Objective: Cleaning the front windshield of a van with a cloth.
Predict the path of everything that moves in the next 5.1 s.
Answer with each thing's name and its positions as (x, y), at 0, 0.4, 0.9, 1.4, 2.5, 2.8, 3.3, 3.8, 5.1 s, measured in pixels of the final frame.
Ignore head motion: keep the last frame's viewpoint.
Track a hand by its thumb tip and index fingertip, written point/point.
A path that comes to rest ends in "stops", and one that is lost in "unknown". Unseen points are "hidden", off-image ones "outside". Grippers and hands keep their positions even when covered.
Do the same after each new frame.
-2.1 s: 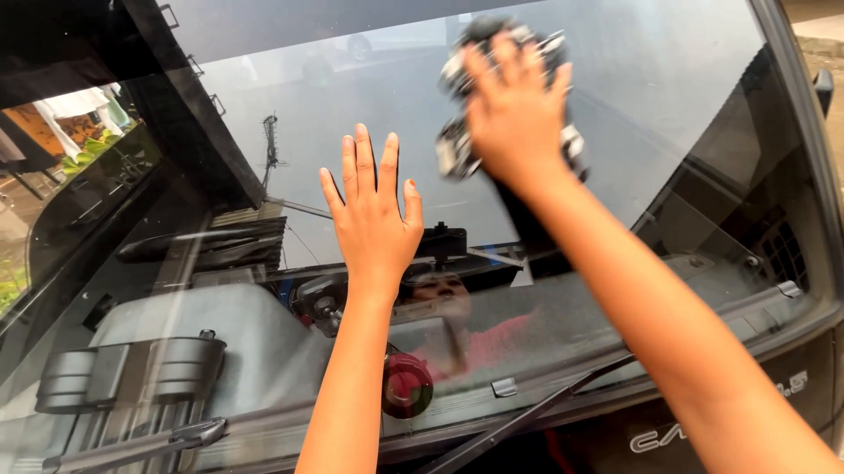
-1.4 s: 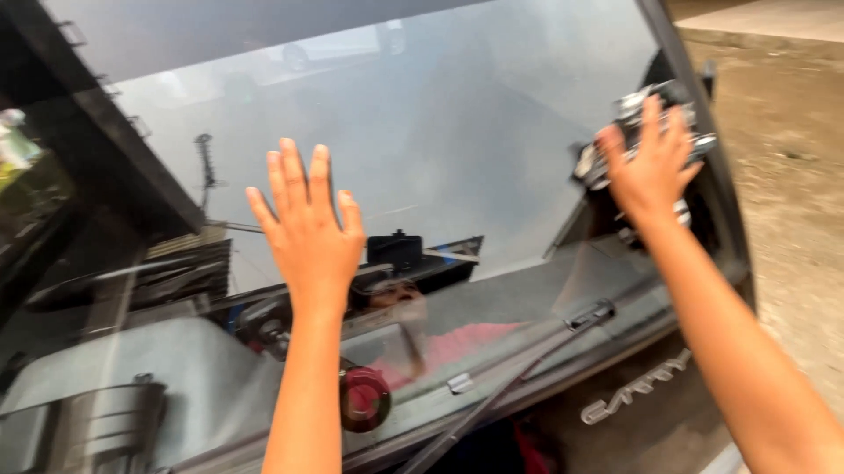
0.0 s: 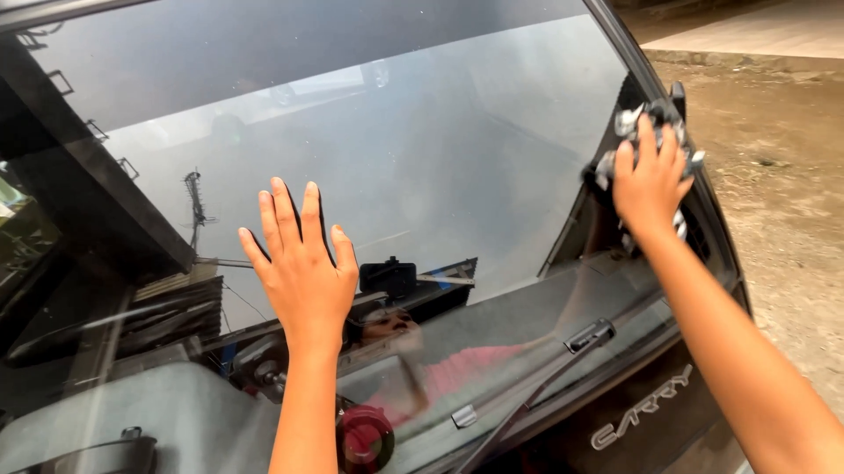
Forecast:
black and white patterned cloth: (649, 165) (547, 251) (435, 148) (636, 137) (526, 98) (627, 146) (468, 242) (541, 97) (511, 110)
right hand: (619, 149)/(641, 119) (507, 257)/(520, 208) (400, 159)/(396, 110) (608, 116)/(629, 84) (490, 82)/(503, 40) (594, 129)/(621, 94) (431, 256)/(427, 205) (502, 87)/(515, 42) (476, 107)/(484, 61)

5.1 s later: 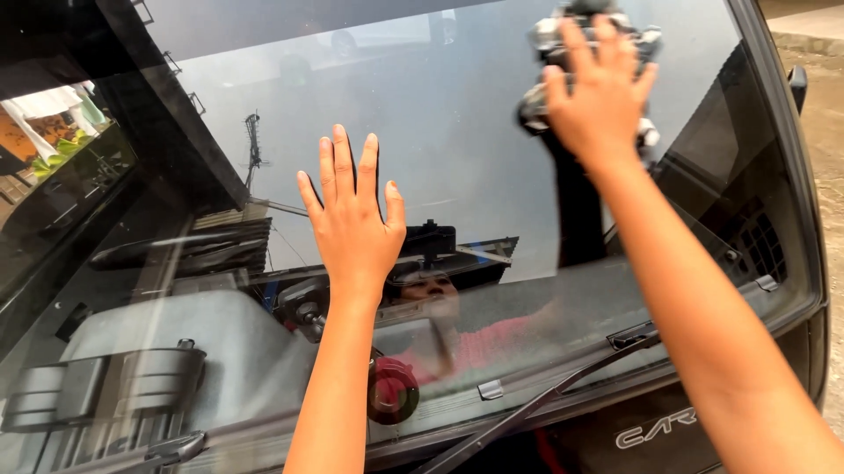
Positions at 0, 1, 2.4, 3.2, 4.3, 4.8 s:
black and white patterned cloth: (591, 82) (603, 108) hidden (680, 221) (720, 177) (482, 206)
right hand: (553, 74)/(570, 24) (563, 105)/(578, 55) unknown

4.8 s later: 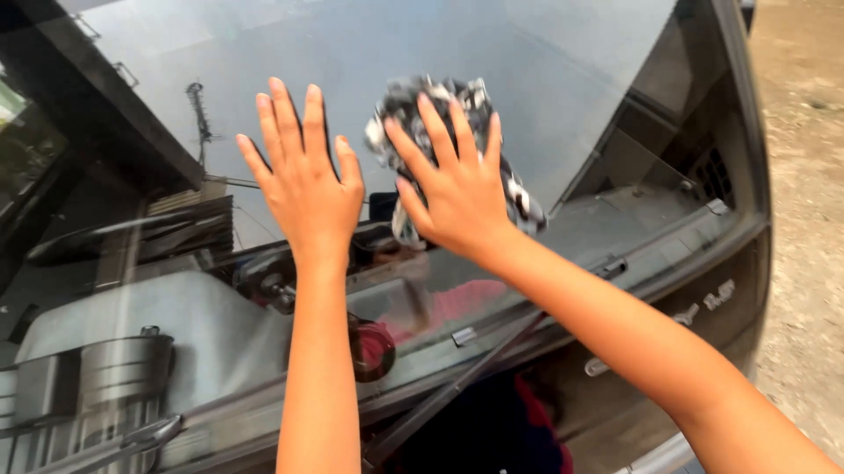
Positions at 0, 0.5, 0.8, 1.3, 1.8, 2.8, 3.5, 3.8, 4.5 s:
black and white patterned cloth: (442, 158) (568, 141) (633, 132) (433, 111) (441, 94) (454, 62) (635, 161) (514, 202) (599, 20)

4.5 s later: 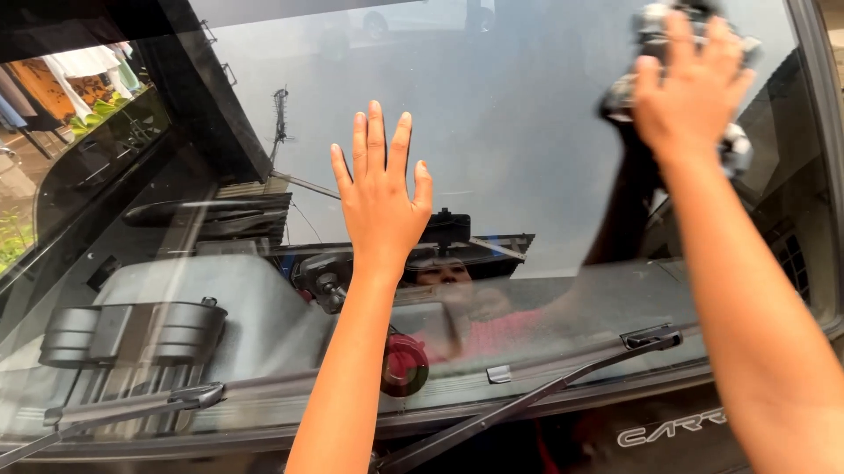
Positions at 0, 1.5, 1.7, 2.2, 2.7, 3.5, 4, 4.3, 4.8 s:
black and white patterned cloth: (683, 82) (695, 86) (738, 135) (584, 252) (538, 96) (742, 161) (579, 238) (496, 164) (597, 66)
right hand: (643, 65)/(674, 14) (677, 61)/(706, 13) (745, 102)/(752, 90) (540, 254)/(550, 199) (493, 98)/(496, 45) (718, 144)/(760, 104) (537, 235)/(550, 182) (452, 171)/(448, 117) (560, 43)/outside

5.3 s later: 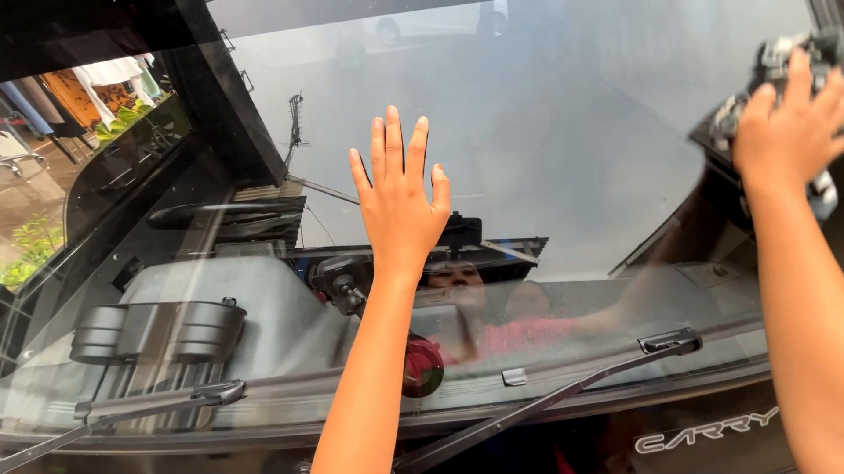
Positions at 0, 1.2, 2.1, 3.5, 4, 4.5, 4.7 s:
black and white patterned cloth: (778, 121) (507, 136) (641, 249) (603, 261) (522, 189) (721, 172) (690, 238)
left hand: (433, 169)/(421, 120) (433, 168)/(422, 120) (432, 169)/(416, 127) (458, 236)/(434, 190) (448, 238)/(431, 194) stops
right hand: (761, 92)/(798, 53) (471, 138)/(466, 86) (595, 244)/(638, 195) (561, 254)/(585, 202) (489, 185)/(479, 142) (697, 144)/(724, 106) (663, 215)/(694, 175)

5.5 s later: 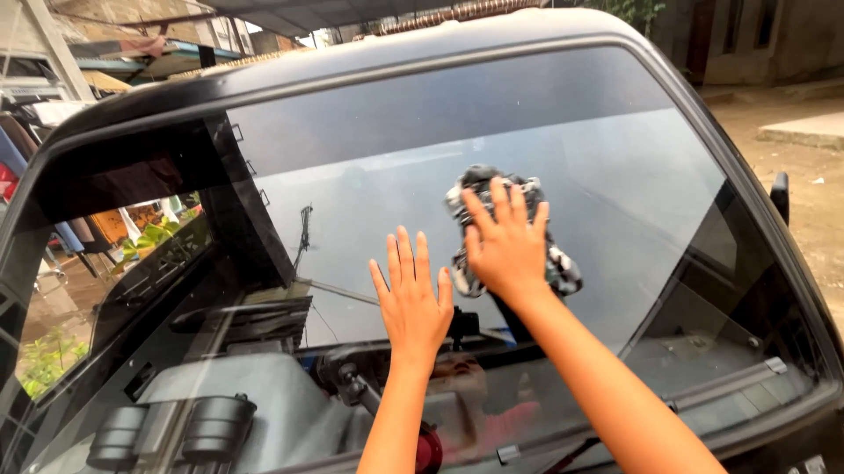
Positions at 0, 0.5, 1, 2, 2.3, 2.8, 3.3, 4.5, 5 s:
black and white patterned cloth: (505, 230) (641, 269) (518, 293) (587, 290) (507, 323) (573, 229) (584, 325) (646, 302) (496, 282)
right hand: (472, 230)/(466, 191) (612, 255)/(628, 218) (483, 293)/(486, 249) (554, 278)/(566, 236) (474, 319)/(472, 275) (542, 221)/(546, 182) (551, 312)/(562, 268) (615, 282)/(633, 244) (466, 280)/(458, 237)

